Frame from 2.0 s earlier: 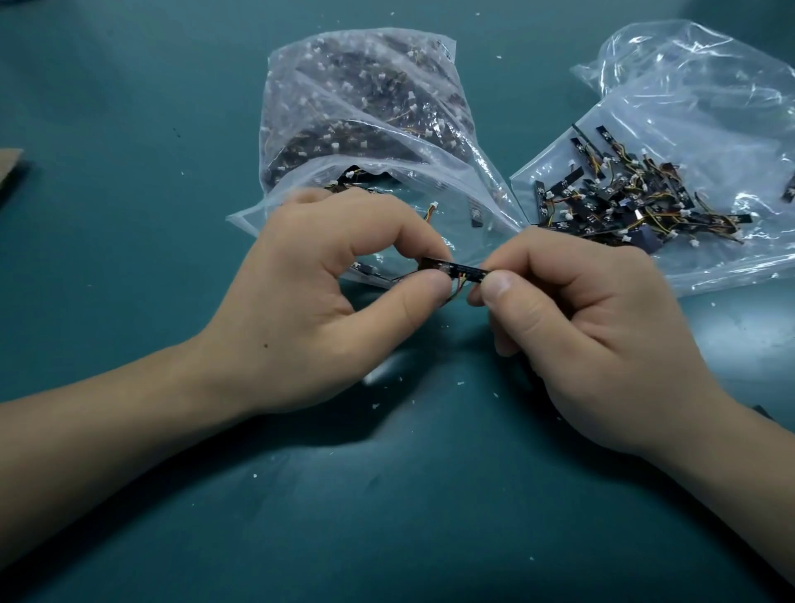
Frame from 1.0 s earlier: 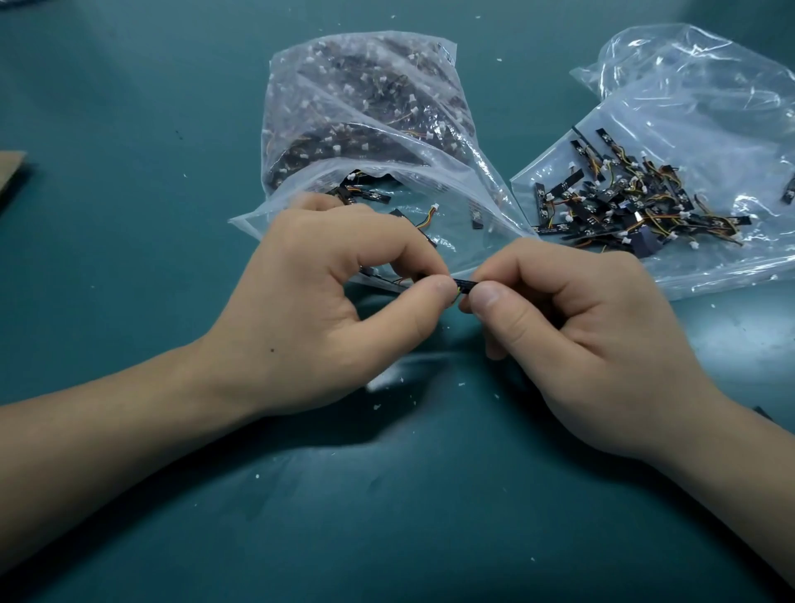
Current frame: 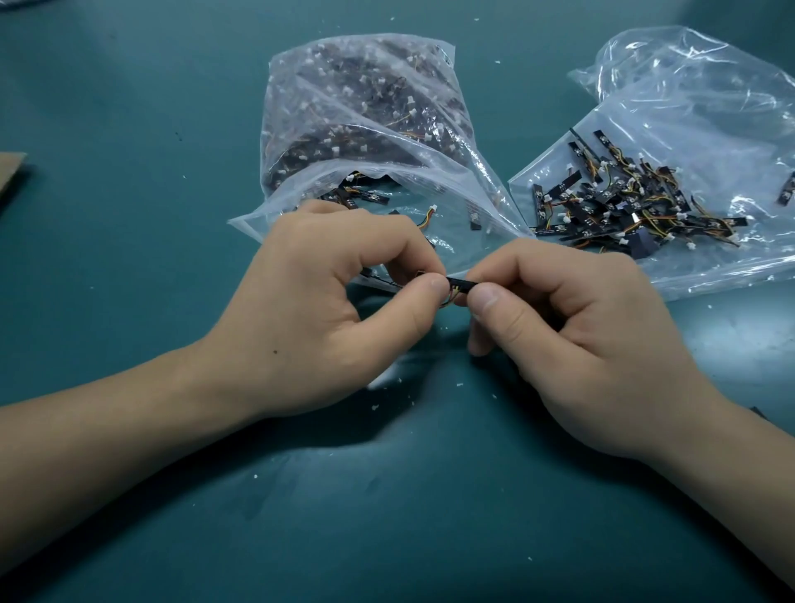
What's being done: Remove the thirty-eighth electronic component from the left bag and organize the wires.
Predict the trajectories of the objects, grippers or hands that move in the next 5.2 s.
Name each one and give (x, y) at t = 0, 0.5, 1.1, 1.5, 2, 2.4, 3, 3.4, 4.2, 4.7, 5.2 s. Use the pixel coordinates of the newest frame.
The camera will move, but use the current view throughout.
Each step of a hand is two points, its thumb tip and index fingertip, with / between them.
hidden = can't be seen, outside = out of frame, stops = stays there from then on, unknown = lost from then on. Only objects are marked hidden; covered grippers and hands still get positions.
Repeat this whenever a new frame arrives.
black circuit strip with wires: (455, 283) (455, 289) (452, 289) (452, 288) (452, 284) (454, 290) (449, 285) (476, 247) hidden hidden hidden
black circuit strip with wires: (378, 281) (378, 281) (378, 281) (378, 281) (378, 281) (378, 281) (378, 281) (408, 277) (468, 270) (467, 271) (459, 275)
left hand: (431, 277)/(429, 293) (434, 278)/(438, 289) (435, 277)/(436, 289) (434, 277)/(435, 284) (438, 276)/(436, 285) (439, 280)/(438, 290) (434, 274)/(433, 287) (395, 252)/(437, 245) (446, 271)/(454, 262) (449, 272)/(442, 276) (443, 275)/(433, 278)
right hand: (471, 291)/(463, 312) (473, 297)/(468, 301) (470, 298)/(465, 300) (469, 297)/(464, 299) (470, 298)/(465, 300) (470, 299)/(466, 301) (465, 300)/(453, 292) (485, 281)/(499, 330) (480, 281)/(471, 299) (487, 276)/(495, 278) (479, 294)/(487, 286)

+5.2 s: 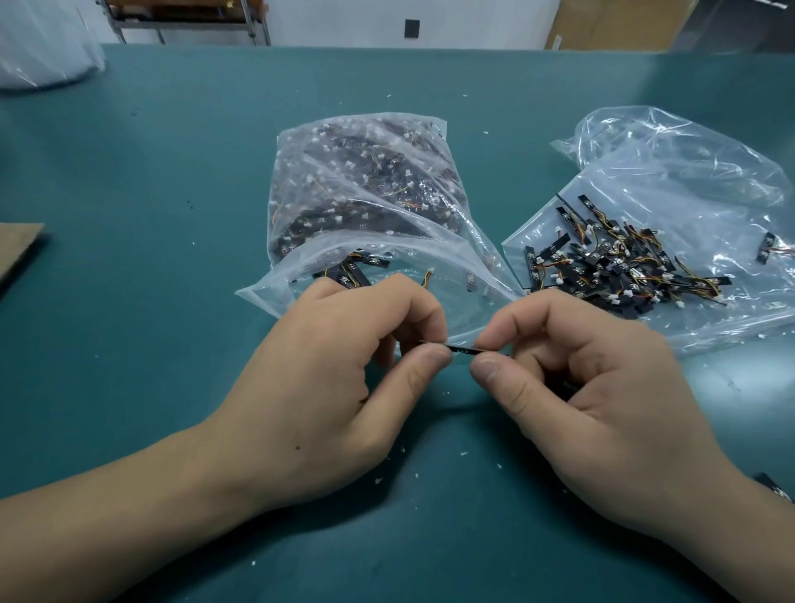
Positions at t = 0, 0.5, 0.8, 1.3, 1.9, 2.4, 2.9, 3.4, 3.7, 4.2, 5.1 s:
black circuit strip with wires: (460, 349) (462, 350) (460, 352) (461, 353) (459, 355) (461, 368) (461, 359) (469, 363) (466, 367) stops
left hand: (443, 347)/(434, 349) (450, 350)/(439, 350) (444, 351)/(437, 349) (449, 353)/(441, 351) (450, 353)/(438, 380) (443, 357)/(435, 382) (442, 350)/(437, 376) (444, 356)/(442, 382) (437, 354)/(421, 392) (434, 351)/(430, 393) (439, 358)/(427, 392)
right hand: (480, 367)/(487, 357) (478, 357)/(488, 355) (476, 361)/(486, 359) (473, 361)/(486, 359) (481, 365)/(486, 355) (480, 363)/(477, 356) (481, 358)/(477, 347) (490, 351)/(472, 398) (487, 358)/(450, 366) (485, 361)/(463, 369) (482, 359)/(475, 403)

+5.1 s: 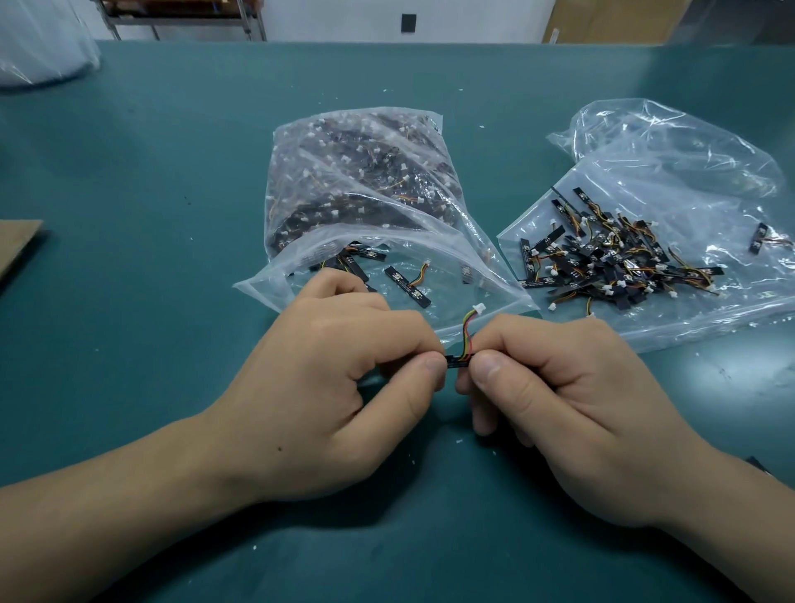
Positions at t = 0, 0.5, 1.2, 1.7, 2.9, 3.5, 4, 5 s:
black circuit strip with wires: (458, 361) (457, 361) (455, 367) (455, 372) (454, 380) (461, 381) (480, 325) hidden
left hand: (433, 347)/(422, 381) (434, 351)/(423, 380) (429, 349)/(419, 380) (426, 359)/(410, 382) (435, 364)/(433, 373) unknown
right hand: (475, 347)/(469, 391) (473, 349)/(468, 390) (469, 357)/(468, 401) (471, 362)/(471, 405) (471, 370)/(477, 412) (481, 369)/(488, 418) (515, 339)/(500, 390) (478, 344)/(449, 359)

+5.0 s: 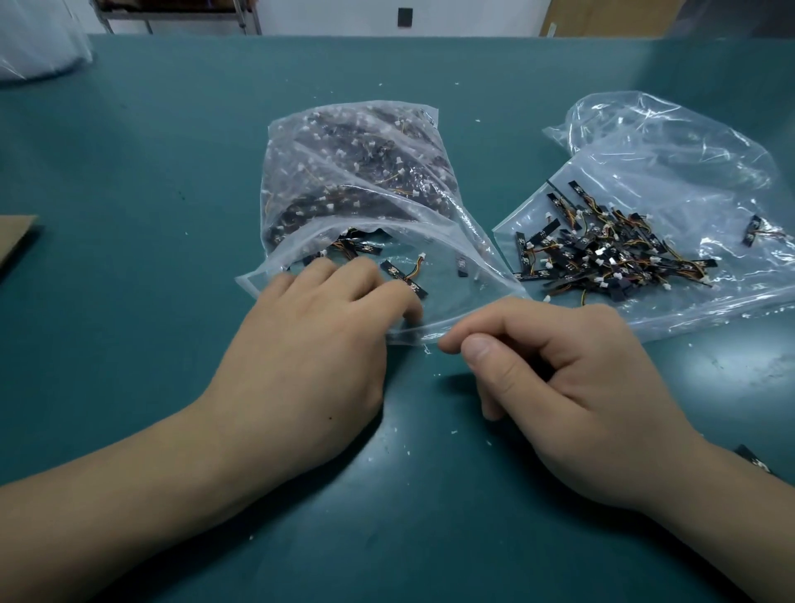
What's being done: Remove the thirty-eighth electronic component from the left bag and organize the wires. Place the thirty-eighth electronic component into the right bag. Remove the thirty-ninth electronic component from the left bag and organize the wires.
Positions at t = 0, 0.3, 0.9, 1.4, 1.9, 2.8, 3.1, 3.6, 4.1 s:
black circuit strip with wires: hidden hidden (453, 333) (447, 333) (453, 308) (451, 347) (454, 353) stops
left hand: (372, 333)/(408, 319) (412, 302)/(445, 301) (433, 317)/(444, 327) (433, 305)/(444, 281) (464, 350)/(405, 332) (431, 335)/(425, 367) (437, 330)/(426, 373) (436, 348)/(427, 375) (440, 344)/(428, 376)
right hand: (472, 336)/(444, 352) (452, 351)/(446, 332) (468, 322)/(462, 359) (463, 333)/(455, 378) (490, 315)/(460, 359) (477, 349)/(473, 398) (479, 350)/(486, 405) (475, 353)/(482, 403) (477, 357)/(483, 403)

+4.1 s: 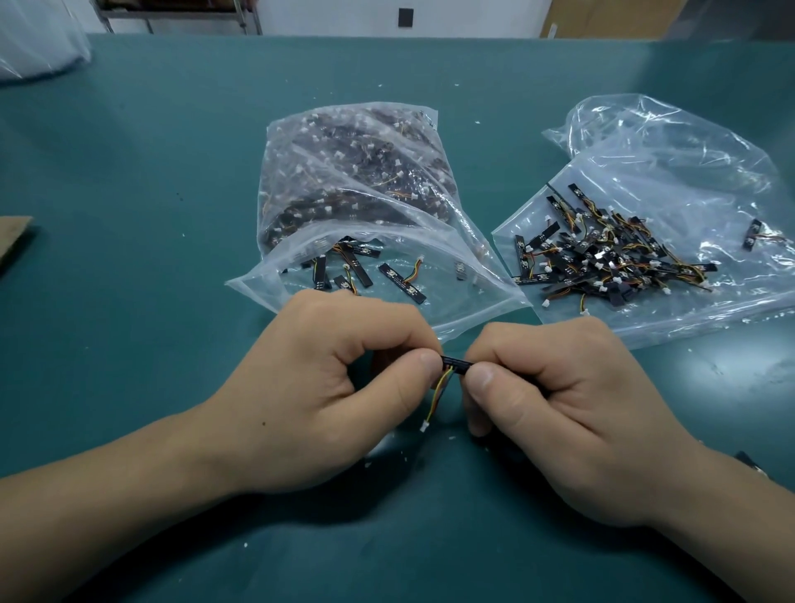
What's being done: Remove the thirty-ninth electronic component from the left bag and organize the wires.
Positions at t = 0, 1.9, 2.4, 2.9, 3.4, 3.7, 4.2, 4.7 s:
black circuit strip with wires: (451, 363) (445, 372) (447, 390) (454, 378) hidden hidden hidden hidden
black circuit strip with wires: (344, 283) hidden hidden hidden hidden (403, 337) (429, 346) (424, 396)
right hand: (475, 362)/(480, 408) (462, 373)/(508, 416) (456, 391)/(513, 430) (481, 368)/(521, 424) (451, 372)/(427, 378) (452, 367)/(427, 375) (452, 353)/(457, 366) (444, 384)/(450, 393)

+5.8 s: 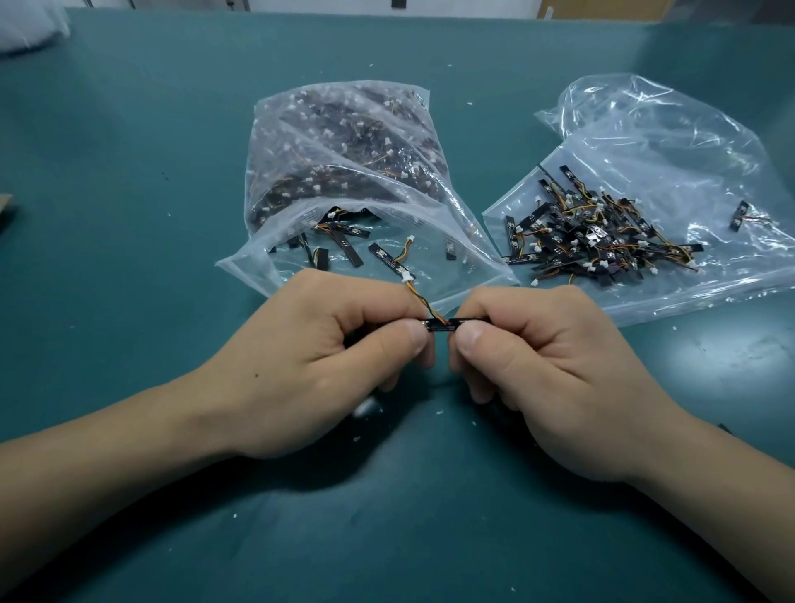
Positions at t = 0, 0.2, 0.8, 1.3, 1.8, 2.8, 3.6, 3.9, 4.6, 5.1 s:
black circuit strip with wires: (443, 324) (443, 338) (444, 338) (441, 336) (441, 335) (441, 340) (438, 349) (428, 359) (662, 177) (662, 177)
black circuit strip with wires: (391, 262) (391, 262) (391, 262) (391, 262) (391, 262) (391, 262) (391, 262) (391, 262) (391, 262) (407, 299)
left hand: (426, 323)/(425, 368) (420, 333)/(411, 377) (426, 332)/(425, 377) (423, 327)/(421, 372) (424, 326)/(417, 375) (425, 327)/(392, 375) (421, 332)/(394, 380) (415, 344)/(376, 387) (424, 324)/(409, 263) (395, 327)/(423, 301)
right hand: (457, 327)/(468, 375) (461, 339)/(476, 386) (459, 336)/(475, 387) (456, 328)/(463, 387) (460, 321)/(462, 380) (464, 325)/(477, 382) (464, 340)/(487, 389) (446, 352)/(474, 399) (440, 339)/(478, 396) (438, 340)/(482, 391)

